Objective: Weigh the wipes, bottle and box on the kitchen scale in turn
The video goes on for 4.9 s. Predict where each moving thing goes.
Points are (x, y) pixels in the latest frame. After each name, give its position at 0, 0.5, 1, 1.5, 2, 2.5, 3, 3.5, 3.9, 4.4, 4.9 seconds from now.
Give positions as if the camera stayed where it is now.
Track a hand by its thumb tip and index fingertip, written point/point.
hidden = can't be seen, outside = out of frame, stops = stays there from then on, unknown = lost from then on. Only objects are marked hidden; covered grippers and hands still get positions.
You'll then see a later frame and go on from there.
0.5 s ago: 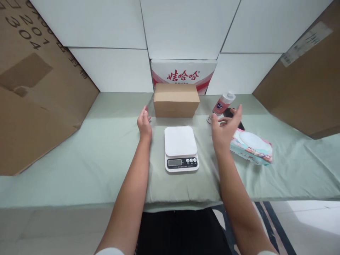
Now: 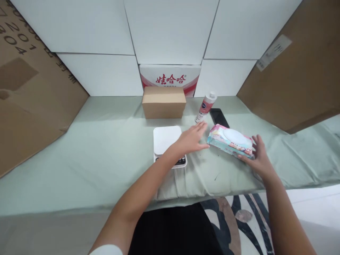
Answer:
colorful pack of wet wipes: (231, 141) (224, 138) (169, 136) (170, 137) (169, 136) (169, 136) (169, 136) (169, 136) (169, 136) (170, 136) (201, 138)
left hand: (208, 145)/(209, 122) (211, 150)/(215, 117) (162, 152)/(153, 122) (164, 152)/(156, 124) (150, 150)/(147, 120) unknown
right hand: (236, 155)/(254, 134) (227, 153)/(240, 130) (179, 148)/(184, 122) (180, 145)/(183, 123) (205, 128)/(201, 116) (207, 123)/(202, 123) (206, 123)/(202, 124) (206, 122)/(201, 124) (201, 123)/(198, 124) (179, 148)/(183, 123) (209, 153)/(219, 128)

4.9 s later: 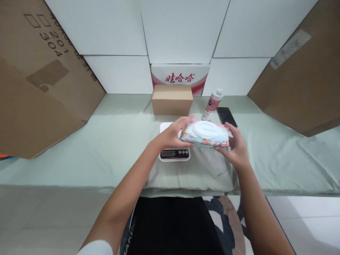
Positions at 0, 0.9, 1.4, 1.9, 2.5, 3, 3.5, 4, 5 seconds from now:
white bottle with pink label: (212, 106) (212, 106) (214, 104) (180, 119) (179, 121) (179, 121) (179, 121) (178, 120) (215, 106)
colorful pack of wet wipes: (206, 134) (240, 138) stops
left hand: (193, 149)/(195, 115) (227, 219)/(220, 214) (213, 236)/(207, 231) (209, 235)/(207, 226) (209, 233)/(206, 225) (209, 232)/(208, 225) stops
right hand: (212, 148)/(224, 124) (224, 122)/(237, 110) (204, 112)/(210, 112) (171, 133)/(174, 128) (193, 118)/(201, 125) (194, 122)/(201, 125) (192, 118)/(200, 125) (170, 134)/(174, 128) (205, 113)/(213, 109)

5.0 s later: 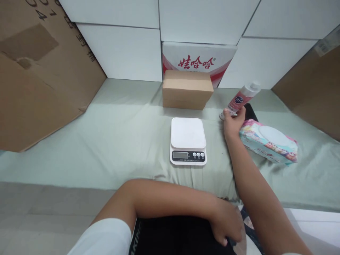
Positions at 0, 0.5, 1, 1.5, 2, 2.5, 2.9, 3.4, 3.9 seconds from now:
small brown cardboard box: (187, 89) (187, 89) (186, 90) (197, 104) (198, 120) (197, 121) (197, 121) (197, 121) (199, 117)
left hand: (224, 242)/(221, 236) (273, 202)/(256, 196) unknown
right hand: (224, 108)/(234, 105) (224, 109)/(225, 102) (202, 101)/(204, 92) (218, 130)/(231, 113) (219, 144)/(230, 129) (236, 135)/(239, 149) (233, 136)/(240, 150) (234, 133)/(238, 146) unknown

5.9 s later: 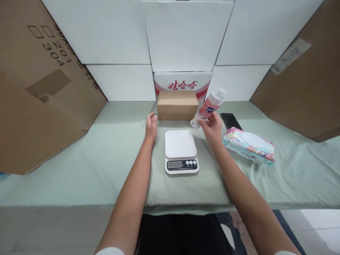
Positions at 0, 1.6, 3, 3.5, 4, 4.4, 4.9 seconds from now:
white bottle with pink label: (209, 108) (183, 129) hidden (221, 113) stops
colorful pack of wet wipes: (249, 146) (249, 146) (249, 146) (249, 146) (248, 143) (253, 147) (190, 133)
right hand: (198, 120)/(203, 113) (207, 133)/(207, 133) unknown

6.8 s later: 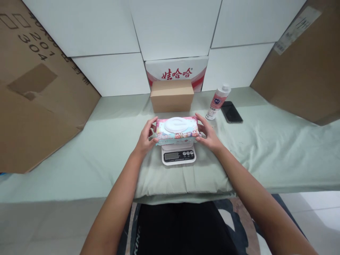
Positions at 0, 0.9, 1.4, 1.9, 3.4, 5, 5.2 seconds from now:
colorful pack of wet wipes: (177, 130) (177, 130) (177, 130) (177, 130) (177, 130) (243, 133) (243, 133)
left hand: (157, 140)/(158, 118) (165, 144)/(159, 117) (166, 144)/(160, 117) (168, 144)/(160, 117) (168, 144)/(159, 116) (155, 118)/(158, 122) (159, 119)/(161, 127)

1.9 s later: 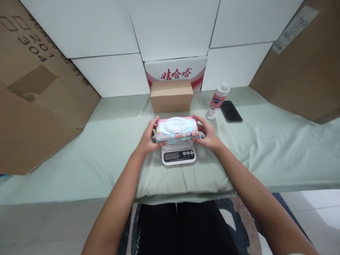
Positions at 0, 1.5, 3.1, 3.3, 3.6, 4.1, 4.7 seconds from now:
white bottle with pink label: (217, 101) (217, 101) hidden hidden (212, 100) (176, 117) (177, 117)
colorful pack of wet wipes: (176, 130) (177, 130) (243, 132) stops
left hand: (168, 144)/(159, 117) (168, 144)/(159, 117) (155, 119)/(158, 122) (158, 120)/(161, 127) (161, 120)/(160, 131) (162, 119)/(161, 131) (157, 119)/(155, 127)

